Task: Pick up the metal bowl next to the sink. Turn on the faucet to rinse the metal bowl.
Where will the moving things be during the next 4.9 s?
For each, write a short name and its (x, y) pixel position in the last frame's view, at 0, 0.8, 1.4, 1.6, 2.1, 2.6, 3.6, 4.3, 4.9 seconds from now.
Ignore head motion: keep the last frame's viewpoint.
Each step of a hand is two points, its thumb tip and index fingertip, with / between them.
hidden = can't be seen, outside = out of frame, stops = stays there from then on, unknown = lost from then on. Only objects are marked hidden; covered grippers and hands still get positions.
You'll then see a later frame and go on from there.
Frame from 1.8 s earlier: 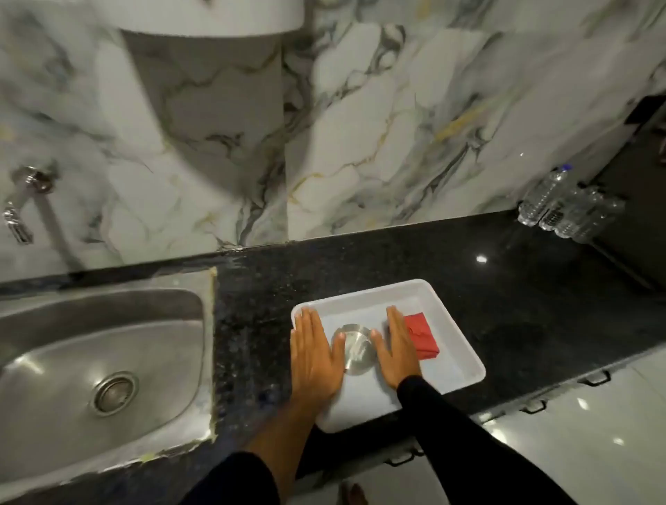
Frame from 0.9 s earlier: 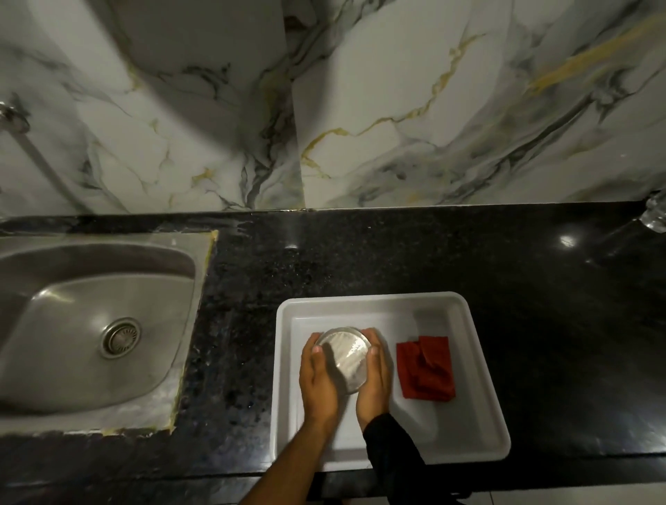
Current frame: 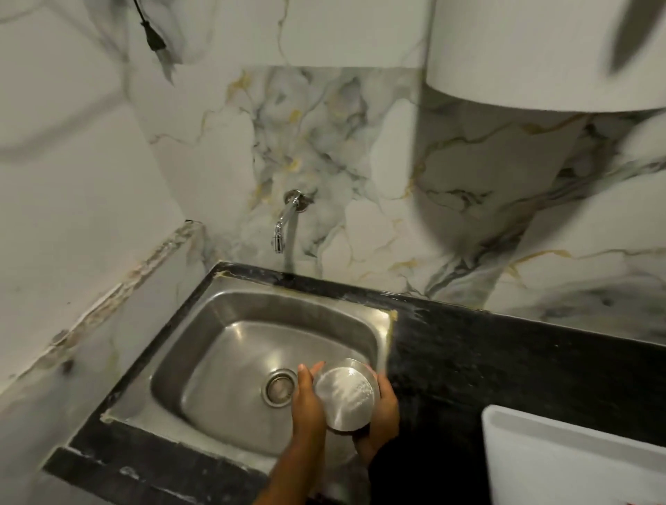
small metal bowl: (346, 396) (279, 304) (275, 305) (277, 301) (278, 308) (281, 305) (278, 309) (284, 306) (290, 293)
left hand: (306, 368)/(336, 373) (286, 237)/(273, 241) (289, 243)/(275, 242) (283, 249)/(281, 241) (283, 247)/(283, 240) (284, 247)/(282, 240) (284, 248)/(282, 241) (285, 247)/(282, 239) (293, 242)/(272, 240)
right hand: (364, 367)/(334, 373) (299, 287)/(290, 298) (292, 287)/(283, 296) (295, 287)/(286, 295) (294, 293)/(285, 299) (300, 291)/(292, 300) (298, 296)/(292, 303) (305, 294)/(299, 296) (290, 293)/(298, 285)

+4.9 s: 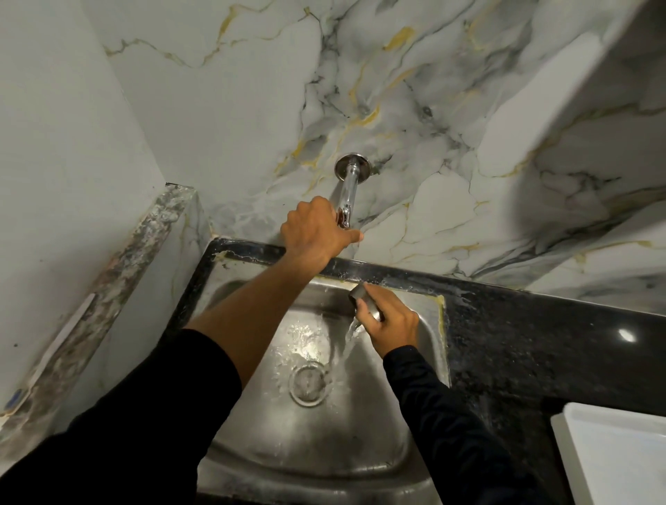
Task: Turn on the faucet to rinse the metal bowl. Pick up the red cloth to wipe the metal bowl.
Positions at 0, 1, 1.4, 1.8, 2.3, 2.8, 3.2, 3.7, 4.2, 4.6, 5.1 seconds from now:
small metal bowl: (363, 301) (439, 367) (623, 479) outside outside (633, 477) (469, 396) (330, 373) (316, 341) (319, 343) (332, 339)
red cloth: hidden outside outside outside outside outside (434, 406) (337, 395) (353, 310) (311, 362) (327, 368)
left hand: (366, 234)/(329, 227) (405, 337)/(410, 334) (616, 453)/(607, 440) (653, 486)/(650, 468) (657, 485)/(653, 465) (591, 452)/(606, 436) (425, 398)/(456, 391) (322, 338)/(346, 342) (299, 306)/(317, 310) (305, 317)/(326, 326) (305, 326)/(317, 309)
right hand: (362, 301)/(367, 288) (479, 351)/(461, 352) (655, 458)/(629, 457) outside outside outside (459, 439)/(450, 423) (346, 421)/(330, 419) (352, 342)/(338, 327) (321, 364)/(321, 351) (328, 370)/(329, 368)

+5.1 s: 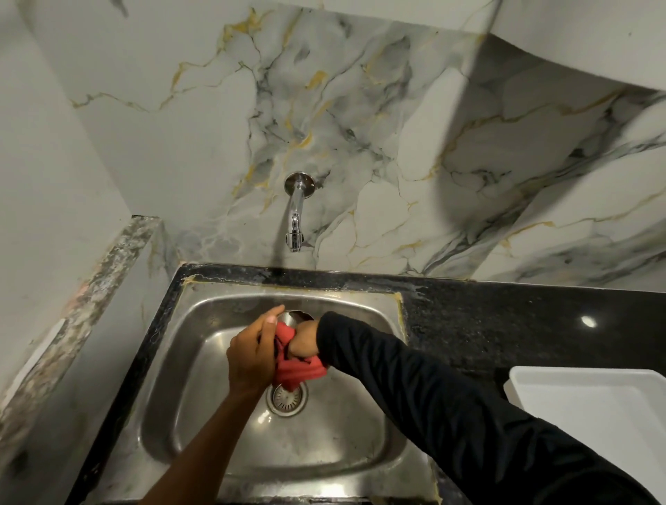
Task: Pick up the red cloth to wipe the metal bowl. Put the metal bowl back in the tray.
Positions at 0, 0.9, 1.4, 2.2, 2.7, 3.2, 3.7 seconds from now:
small metal bowl: (292, 329) (270, 348) (253, 334) (266, 324) (324, 352) (484, 414) (594, 445)
red cloth: (295, 362) (311, 318) (294, 320) (302, 338) (446, 414) outside outside
left hand: (266, 318)/(278, 306) (258, 316)/(261, 329) (222, 327)/(234, 334) (249, 333)/(239, 331) (307, 353)/(304, 343) (469, 406)/(452, 392) (574, 433)/(563, 416)
right hand: (292, 358)/(294, 360) (298, 325)/(293, 312) (288, 329)/(279, 316) (290, 354)/(282, 347) (443, 419)/(434, 399) outside/(665, 436) (664, 421)/(663, 415)

